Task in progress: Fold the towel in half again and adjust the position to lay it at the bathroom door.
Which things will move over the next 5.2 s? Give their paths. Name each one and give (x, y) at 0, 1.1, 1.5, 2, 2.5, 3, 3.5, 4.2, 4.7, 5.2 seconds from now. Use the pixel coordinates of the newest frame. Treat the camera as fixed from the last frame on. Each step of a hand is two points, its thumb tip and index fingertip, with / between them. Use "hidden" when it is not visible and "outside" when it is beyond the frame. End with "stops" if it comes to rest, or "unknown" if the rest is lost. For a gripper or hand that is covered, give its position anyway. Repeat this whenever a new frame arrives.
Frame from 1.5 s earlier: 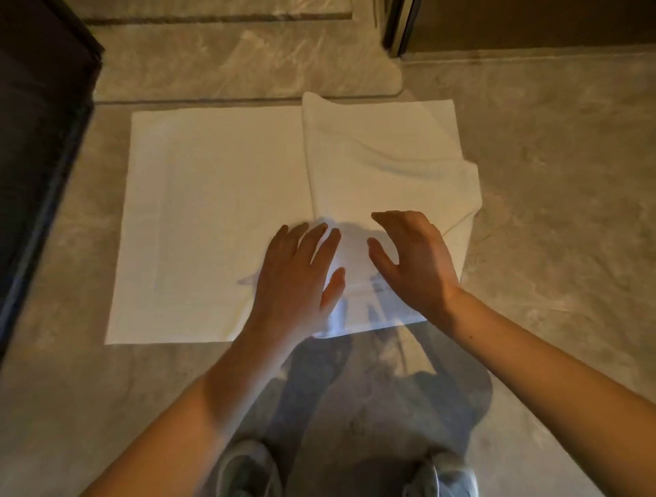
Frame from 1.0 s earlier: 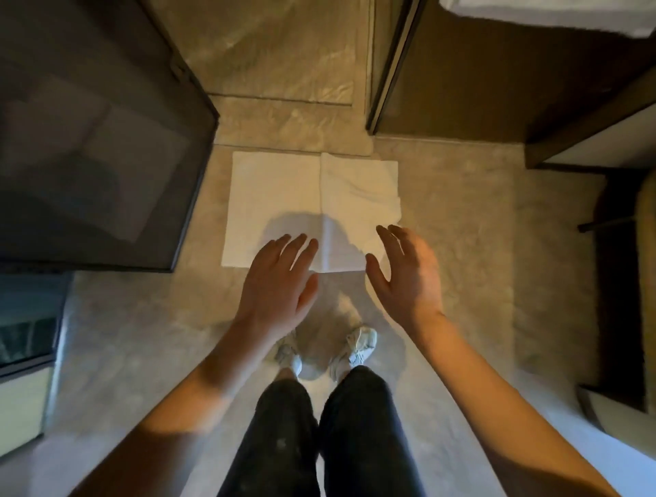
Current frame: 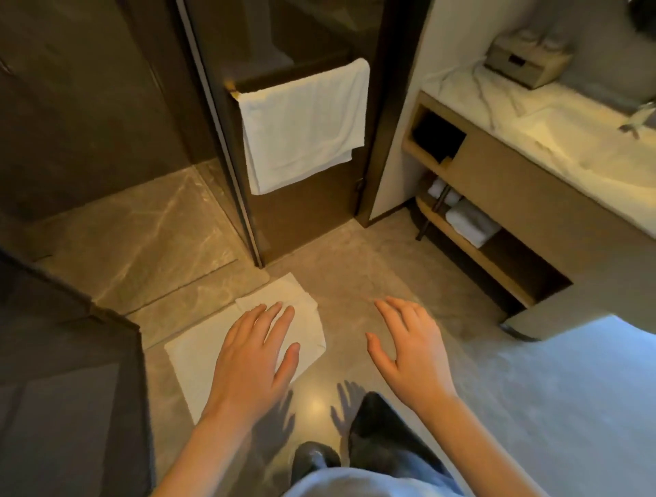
left hand: (299, 336)/(290, 317) (494, 222)/(474, 216) (415, 146)/(399, 144) (370, 146)/(352, 159) (374, 169)/(362, 188) (315, 246)/(307, 256) (286, 311)/(274, 318) (285, 336)/(274, 343) (267, 347)/(255, 353) (277, 334)/(268, 339)
right hand: (368, 330)/(375, 301) (542, 213)/(532, 199) (445, 129)/(436, 119) (369, 119)/(352, 117) (337, 138)/(319, 143) (292, 216)/(282, 221) (280, 301)/(269, 305) (277, 325)/(266, 330) (260, 335)/(248, 340) (264, 320)/(254, 324)

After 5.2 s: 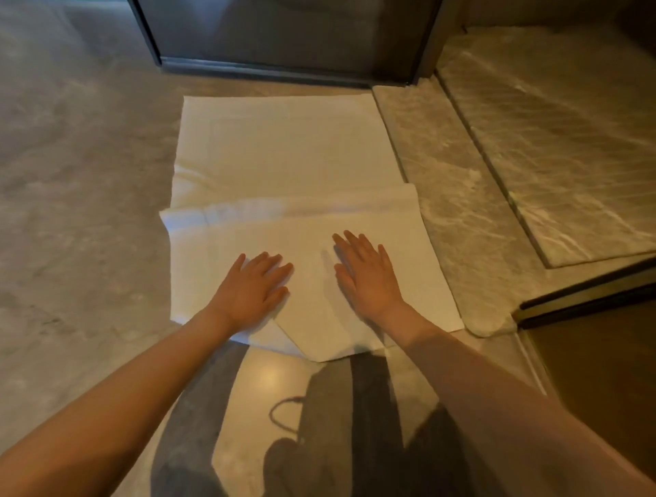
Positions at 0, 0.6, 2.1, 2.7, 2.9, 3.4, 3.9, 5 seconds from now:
white bath mat towel: (297, 210) (297, 210) (300, 241) (304, 250) (301, 248) (301, 250) (306, 249) (306, 250)
left hand: (287, 286)/(289, 264) (252, 353)/(248, 348) (242, 430)/(237, 432) (266, 383)/(268, 361) (280, 377)/(272, 336) (224, 395)/(213, 353) (257, 309)/(250, 276) (224, 256)/(215, 231)
right hand: (340, 263)/(338, 235) (356, 355)/(350, 339) (366, 393)/(364, 392) (347, 358)/(345, 337) (287, 365)/(292, 330) (434, 365)/(447, 334) (297, 295)/(298, 266) (364, 244)/(372, 220)

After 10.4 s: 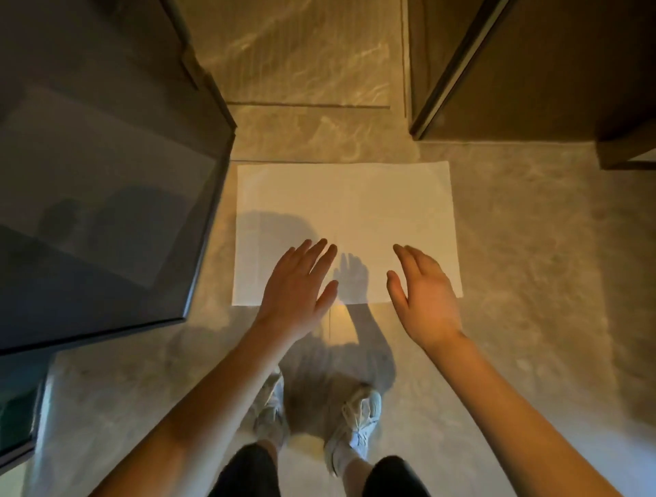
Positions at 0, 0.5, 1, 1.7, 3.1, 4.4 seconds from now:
left hand: (338, 281)/(331, 250) (343, 263)/(345, 246) (273, 265)/(267, 248) (290, 261)/(286, 244) (311, 202)/(309, 186) (282, 234)/(276, 218)
right hand: (393, 275)/(400, 250) (351, 258)/(350, 242) (350, 257)/(351, 240) (349, 256)/(350, 240) (333, 229)/(334, 212) (332, 230)/(334, 212)

